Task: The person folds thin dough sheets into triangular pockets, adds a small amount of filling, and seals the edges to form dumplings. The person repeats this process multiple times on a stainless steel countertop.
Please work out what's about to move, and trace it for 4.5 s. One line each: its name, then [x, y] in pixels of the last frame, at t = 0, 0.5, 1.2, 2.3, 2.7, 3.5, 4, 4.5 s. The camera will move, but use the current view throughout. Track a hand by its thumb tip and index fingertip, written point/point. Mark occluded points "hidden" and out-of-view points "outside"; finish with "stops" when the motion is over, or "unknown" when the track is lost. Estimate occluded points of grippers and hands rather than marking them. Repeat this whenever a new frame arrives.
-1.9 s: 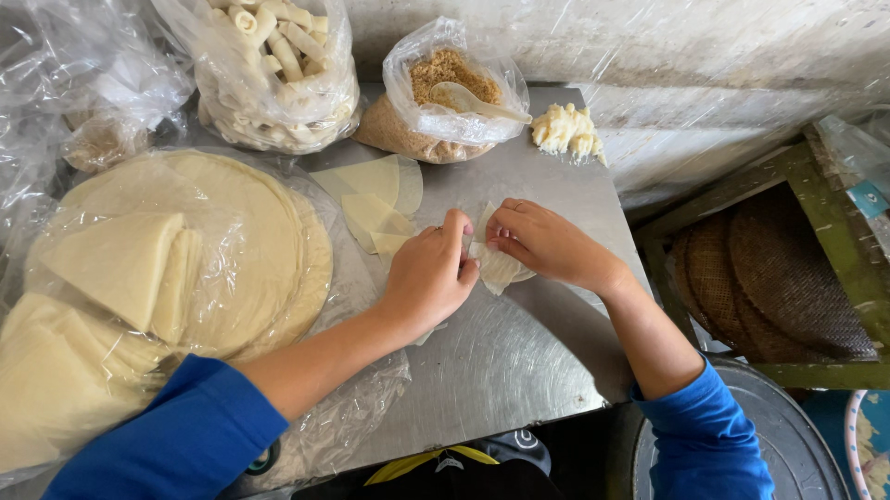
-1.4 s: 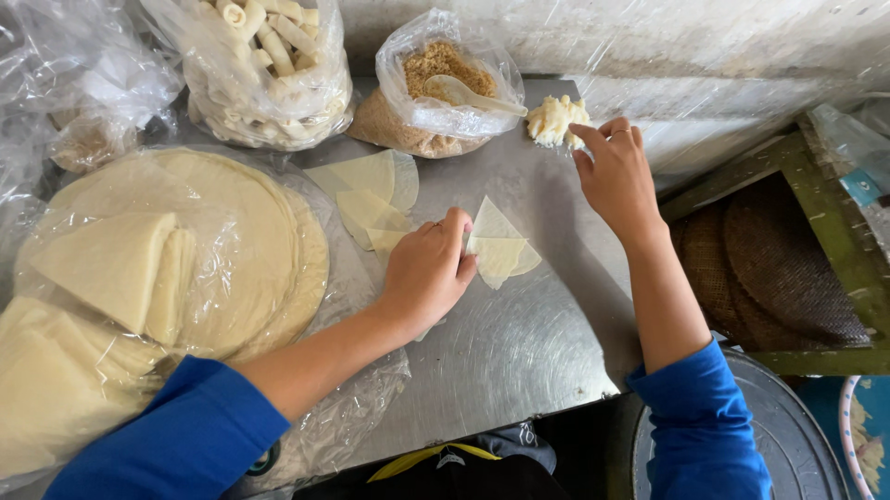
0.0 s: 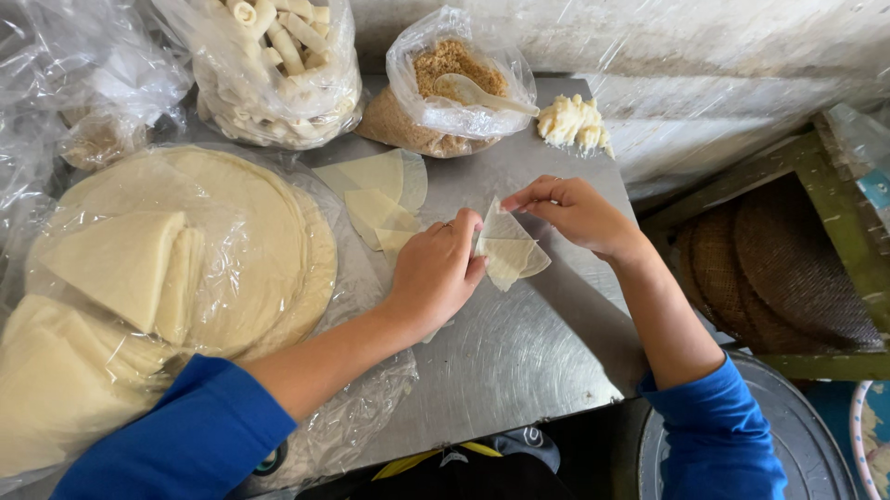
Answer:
right hand: [527, 207]/[507, 207] [545, 227]/[513, 215] [550, 238]/[506, 227] [538, 233]/[491, 209] [543, 237]/[494, 215] [551, 222]/[504, 202] [546, 237]/[504, 220] [555, 231]/[518, 215]

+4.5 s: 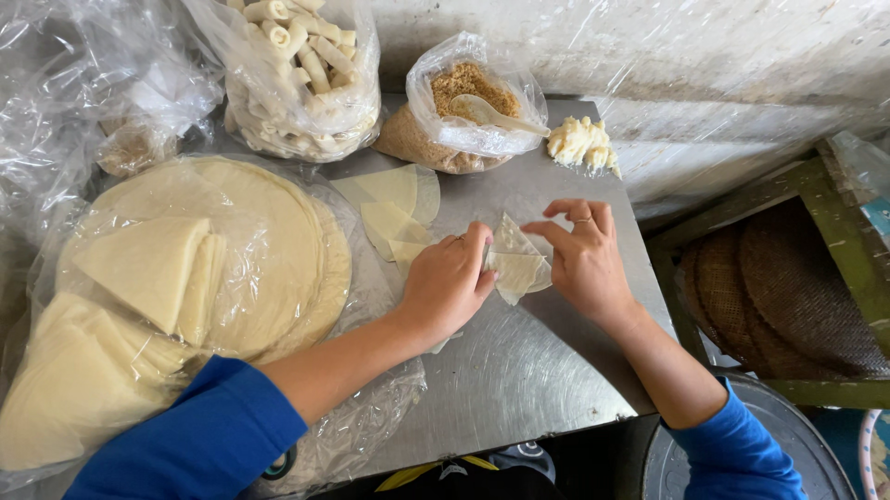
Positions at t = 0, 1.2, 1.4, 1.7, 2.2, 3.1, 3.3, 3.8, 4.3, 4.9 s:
translucent plastic spoon: [491, 115] [490, 108] [487, 120] [508, 90] [514, 101] [518, 117] [541, 192] [535, 251] [532, 257] [550, 212]
right hand: [565, 244]/[529, 228] [541, 115]/[540, 93] [530, 122]/[535, 97] [556, 96]/[573, 66] [562, 103]/[582, 73] [586, 124]/[592, 108] [612, 196]/[615, 177] [593, 265]/[602, 232] [594, 276]/[606, 261] [618, 227]/[645, 218]

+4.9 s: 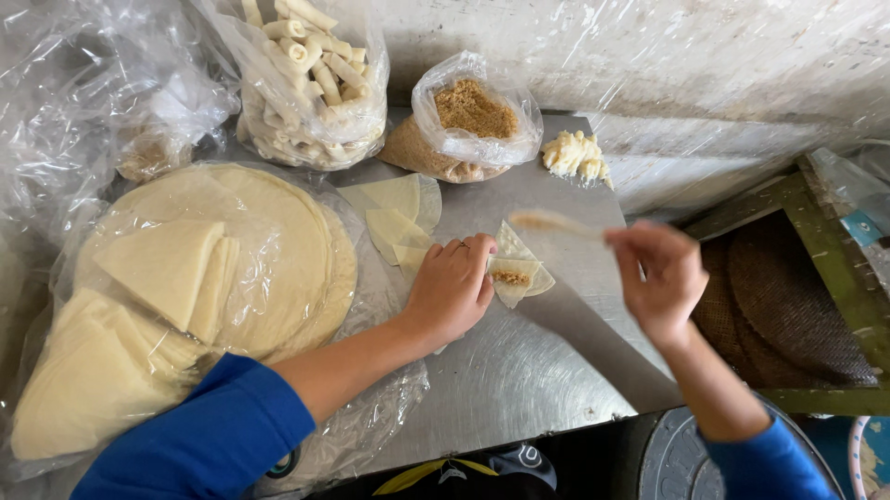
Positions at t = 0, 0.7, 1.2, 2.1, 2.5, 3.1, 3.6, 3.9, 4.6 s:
translucent plastic spoon: [551, 222] [480, 127] stops
left hand: [484, 276]/[489, 252] [488, 276]/[496, 248] [484, 277]/[494, 248] [492, 295]/[506, 266] [506, 299]/[506, 285] [506, 294]/[510, 278] [509, 274]/[503, 275] [513, 280]/[505, 251] [505, 287]/[509, 268]
right hand: [617, 236]/[643, 227] [560, 276]/[538, 261] [600, 291]/[555, 287] [541, 282]/[557, 259] [550, 280]/[568, 247] [541, 296]/[543, 272] [526, 287]/[523, 259] [518, 270]/[528, 244] [533, 296]/[540, 251]

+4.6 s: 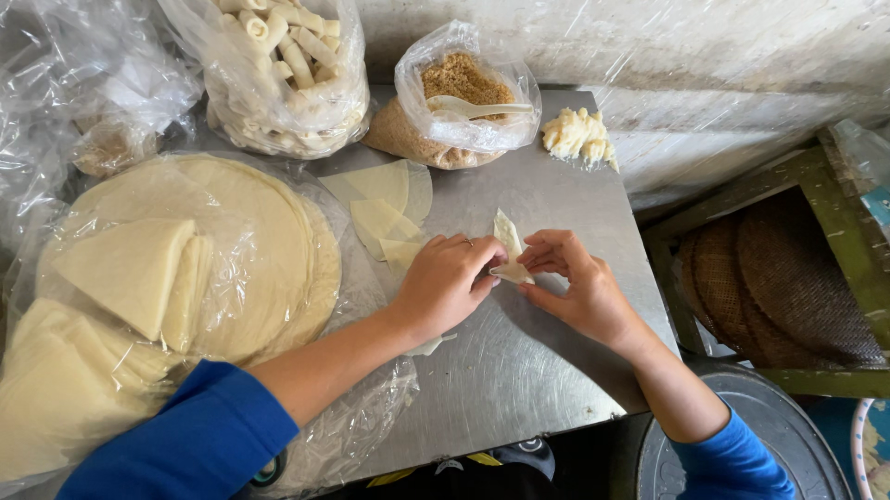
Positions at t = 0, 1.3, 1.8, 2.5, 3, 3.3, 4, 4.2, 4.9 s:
thin dough wrapper for a filled roll: [509, 256] [510, 247] [506, 244] [507, 248] [504, 243] [504, 242] [495, 230] [489, 208] [434, 37]
triangular dough sheet: [382, 185] [382, 185] [382, 185] [382, 185] [382, 185] [382, 185] [382, 185] [382, 185] [401, 180]
left hand: [494, 280]/[499, 261] [504, 271]/[501, 265] [502, 270]/[499, 260] [500, 272]/[488, 262] [494, 260]/[482, 257] [493, 258]/[486, 256] [469, 226]/[458, 191] [464, 221]/[456, 186] [362, 172]/[362, 159]
right hand: [525, 288]/[531, 241] [528, 286]/[525, 269] [520, 260]/[534, 239] [526, 262]/[530, 254] [524, 259]/[530, 254] [525, 260]/[521, 251] [538, 262]/[505, 225] [522, 213]/[489, 175] [460, 71]/[476, 47]

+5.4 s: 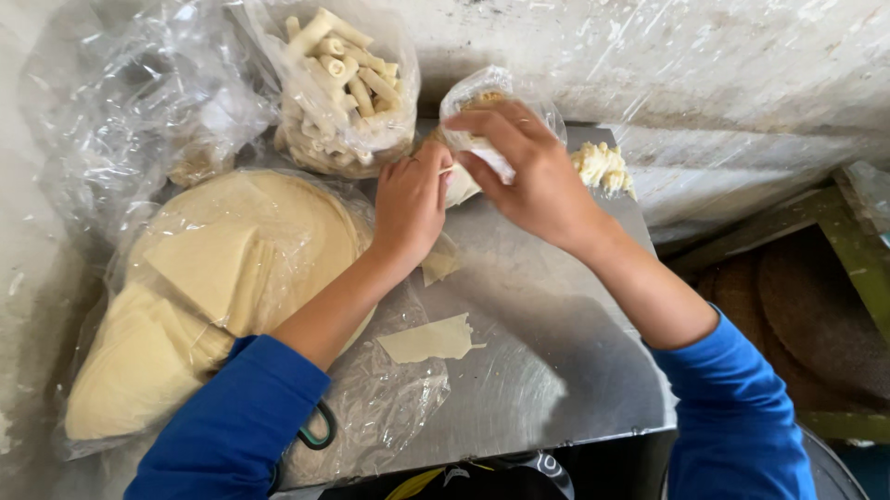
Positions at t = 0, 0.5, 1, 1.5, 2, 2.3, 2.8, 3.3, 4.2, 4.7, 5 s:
triangular dough sheet: [460, 183] [522, 244] [544, 255] [538, 263] [555, 272] [572, 270] [578, 240] stops
triangular dough sheet: [459, 185] [516, 243] [528, 252] [481, 210] [495, 226] [512, 239] [529, 277] [551, 291] [549, 295] stops
left hand: [448, 173]/[443, 161] [507, 256]/[512, 208] [507, 273]/[533, 230] [471, 205]/[479, 204] [497, 215]/[500, 232] [510, 228]/[518, 233] [528, 265]/[525, 269] [535, 297]/[529, 271] [444, 242]/[455, 232] [402, 219]/[411, 195] [426, 238]/[440, 222]
right hand: [456, 160]/[450, 119] [552, 242]/[550, 229] [571, 249]/[567, 239] [559, 261]/[562, 241] [569, 280]/[577, 265] [562, 269]/[572, 229] [547, 277]/[543, 241] [566, 277]/[586, 257] [563, 284]/[587, 260] [566, 282]/[578, 267] [560, 284]/[575, 267]

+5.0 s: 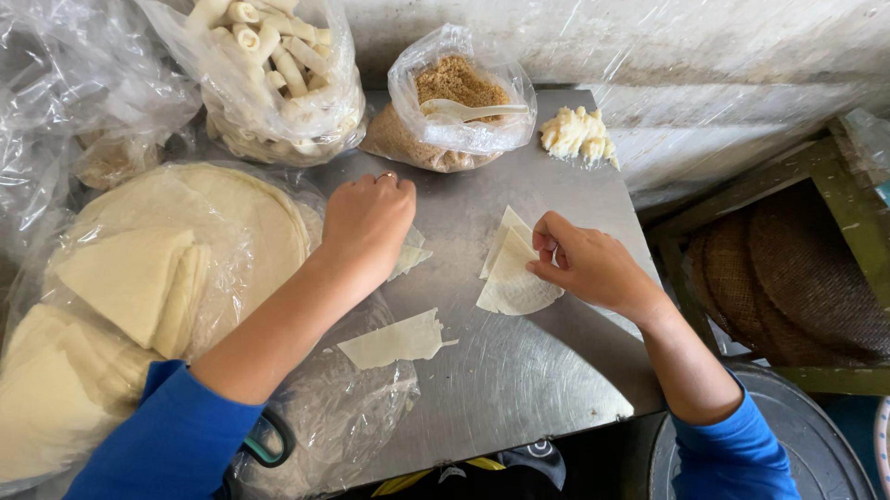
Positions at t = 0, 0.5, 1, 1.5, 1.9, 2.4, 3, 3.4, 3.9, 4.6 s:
triangular dough sheet: [516, 278] [517, 279] [518, 269] [519, 259] stops
torn dough strip: [394, 340] [394, 340] [492, 303] [526, 297] [521, 293] stops
left hand: [382, 225]/[395, 206] [435, 300]/[427, 281] [494, 296]/[493, 283] [497, 297]/[490, 273] [489, 290]/[489, 268] [489, 286]/[476, 266] [482, 289]/[467, 261] [483, 290]/[466, 263] [484, 288]/[467, 263] [485, 288]/[481, 250]
right hand: [530, 265]/[545, 245] [528, 254]/[532, 244] [512, 315]/[503, 243] [547, 289]/[549, 261] [545, 287]/[549, 263] [602, 199]/[601, 185] [603, 177]/[577, 146] [607, 178]/[577, 161] [604, 182]/[573, 166] [557, 252]/[512, 230]

